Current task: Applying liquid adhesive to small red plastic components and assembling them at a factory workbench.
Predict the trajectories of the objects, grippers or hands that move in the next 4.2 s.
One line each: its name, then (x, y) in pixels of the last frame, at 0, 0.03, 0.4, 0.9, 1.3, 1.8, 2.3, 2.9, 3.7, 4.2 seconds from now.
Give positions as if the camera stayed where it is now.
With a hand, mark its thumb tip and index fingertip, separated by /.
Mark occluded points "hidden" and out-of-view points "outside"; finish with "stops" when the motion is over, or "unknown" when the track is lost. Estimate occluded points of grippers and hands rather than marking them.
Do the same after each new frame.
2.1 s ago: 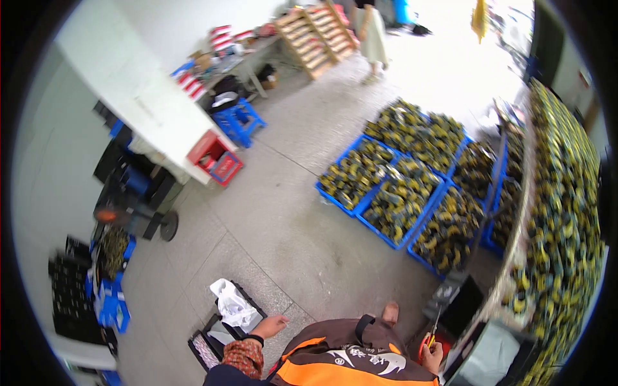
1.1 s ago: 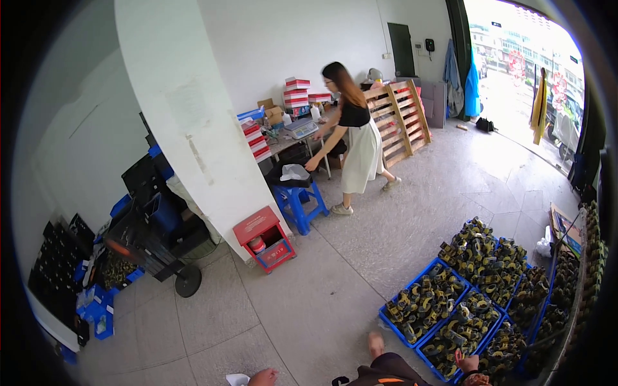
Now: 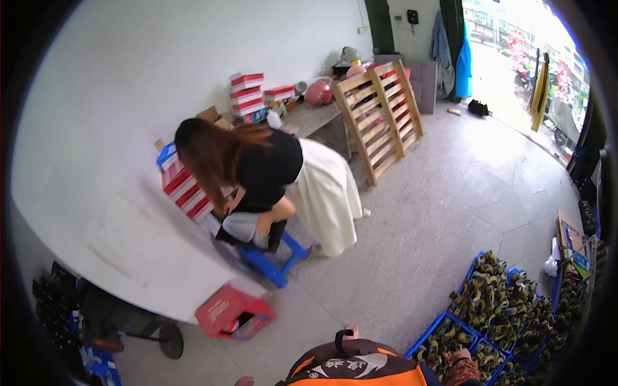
scissors with red and yellow handles: (446, 358) (439, 354) (452, 334) (485, 233) (409, 153) (332, 126) (307, 115) hidden hidden hidden
left hand: (252, 382)/(251, 379) (249, 374)/(247, 372) (268, 303)/(269, 302) (304, 278)/(303, 283) (306, 264)/(306, 268) (320, 256)/(321, 260) (390, 242)/(391, 249) (483, 184)/(483, 187) (490, 269)/(491, 270) (465, 314)/(466, 312)
right hand: (441, 354)/(451, 356) (440, 353)/(451, 355) (456, 337)/(463, 338) (481, 234)/(483, 237) (413, 152)/(417, 154) (336, 125)/(339, 125) (311, 117)/(310, 116) (359, 163)/(361, 161) (345, 294)/(342, 295) outside

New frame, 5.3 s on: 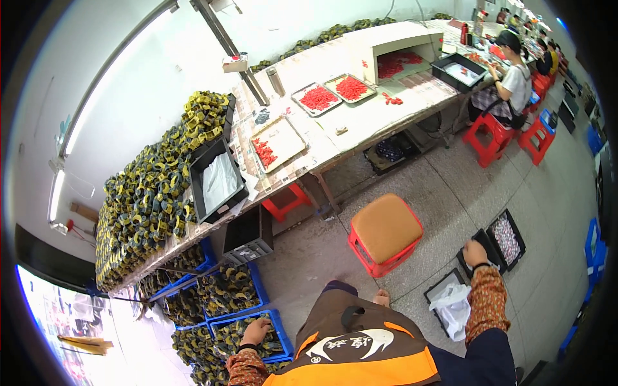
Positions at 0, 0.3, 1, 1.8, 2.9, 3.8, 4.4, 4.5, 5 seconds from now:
small white glue bottle: hidden hidden (360, 77) (360, 77) (360, 77) (360, 75) (360, 70) (356, 73) (362, 91)
left hand: (269, 325)/(270, 321) (282, 273)/(284, 268) (310, 211)/(315, 210) unknown
right hand: (465, 250)/(466, 251) (413, 198)/(413, 196) (376, 142)/(377, 139) (379, 138)/(380, 133) (376, 134)/(379, 130) (359, 79)/(363, 78) (358, 73)/(362, 69) (359, 74)/(361, 73) (365, 89)/(361, 91)

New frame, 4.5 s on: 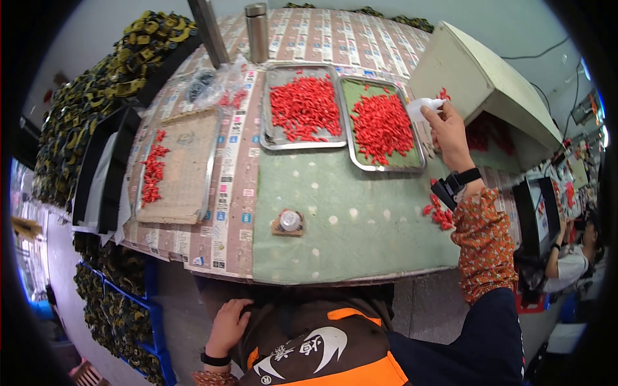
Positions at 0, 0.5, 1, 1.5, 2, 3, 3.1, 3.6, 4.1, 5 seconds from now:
small white glue bottle: (423, 107) (406, 190) (383, 195) (377, 167) (351, 188) (316, 221) (315, 220) (313, 220) (355, 181) (425, 101)
left hand: (249, 315)/(252, 302) (233, 277)/(244, 270) (214, 240)/(222, 232) (218, 236)/(225, 227) (223, 240)/(230, 230) (224, 239)/(230, 229) (224, 239)/(230, 230) (225, 239)/(230, 231) stops
right hand: (425, 110)/(429, 110) (417, 182)/(403, 171) (396, 185)/(376, 176) (395, 150)/(374, 151) (354, 190)/(352, 177) (331, 235)/(328, 213) (332, 235)/(327, 212) (333, 233)/(325, 210) (359, 195)/(358, 177) (421, 104)/(430, 104)

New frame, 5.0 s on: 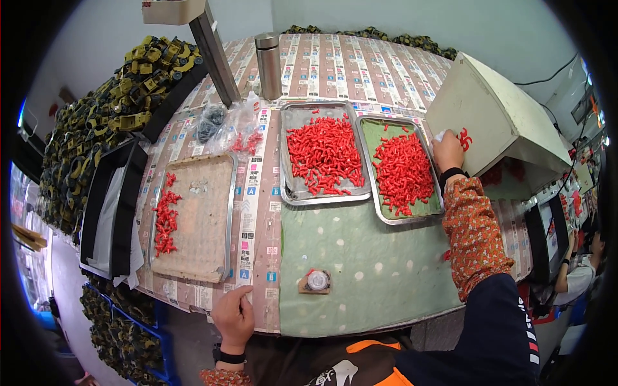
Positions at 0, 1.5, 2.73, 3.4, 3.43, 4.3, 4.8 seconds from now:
handful of red plastic figure bodies: (447, 256) (447, 256) (447, 256) (447, 256) (447, 256) (469, 230) (503, 190)
red plastic figure body: hidden (452, 232) (335, 342) (304, 326) (303, 327) (296, 311) hidden
left hand: (243, 297)/(248, 289) (243, 291)/(249, 285) (326, 332)/(338, 336) (304, 330)/(309, 320) (301, 330)/(307, 320) (295, 313)/(296, 301) (283, 315)/(283, 304)
right hand: (435, 140)/(444, 138) (450, 238)/(454, 235) (345, 344)/(340, 335) (442, 264)/(454, 229) (437, 263)/(448, 227) (458, 235)/(459, 228) (501, 163)/(502, 163)

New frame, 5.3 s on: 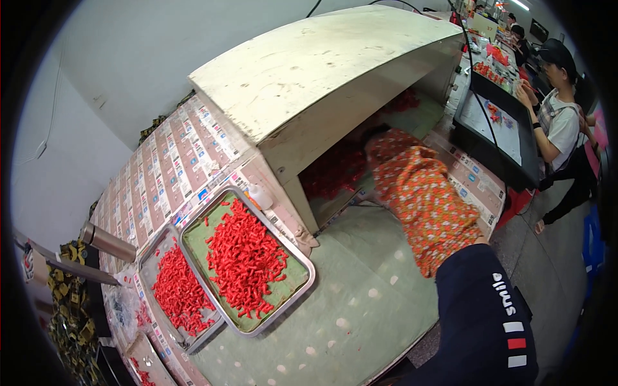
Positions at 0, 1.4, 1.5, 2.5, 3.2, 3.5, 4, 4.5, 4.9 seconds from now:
red plastic figure body: hidden hidden hidden outside (365, 254) hidden hidden hidden hidden

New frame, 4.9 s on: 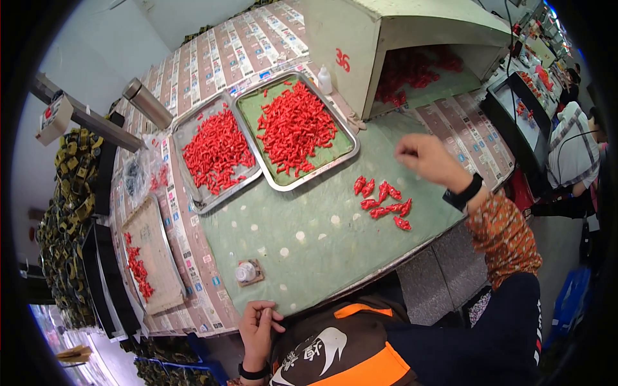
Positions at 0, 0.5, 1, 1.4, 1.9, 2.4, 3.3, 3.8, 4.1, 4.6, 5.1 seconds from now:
grey-lined metal tray of red parts: (215, 152) (215, 152) (215, 152) (215, 152) (215, 152) (215, 152) (215, 152) (215, 152) (215, 154) (213, 160) (204, 179)
green-lined metal tray of red parts: (295, 129) (295, 129) (295, 129) (295, 129) (295, 129) (295, 129) (295, 129) (293, 124) (297, 125) (296, 131) (279, 139)
red plastic figure body: (395, 193) (386, 193) (284, 309) (268, 317) (249, 311) (250, 307) (266, 314) (187, 230) hidden hidden hidden
tiny red plastic limb piece: hidden hidden hidden hidden hidden (306, 160) (279, 314) hidden hidden hidden hidden
left hand: (267, 309)/(270, 305) (279, 318)/(283, 312) (285, 318)/(282, 300) (266, 319)/(268, 310) (246, 311)/(247, 305) (249, 310)/(250, 300) (273, 318)/(273, 309) (193, 222)/(196, 229) (201, 184)/(196, 195) (196, 194)/(192, 205) (188, 217)/(182, 226)
right hand: (403, 159)/(397, 151) (391, 201)/(394, 190) (292, 315)/(291, 305) (291, 321)/(286, 313) (308, 156)/(307, 152) (309, 155)/(308, 148) (289, 317)/(286, 311) (312, 190)/(311, 182) (315, 187)/(312, 178) (306, 195)/(302, 191) (291, 204)/(288, 199)

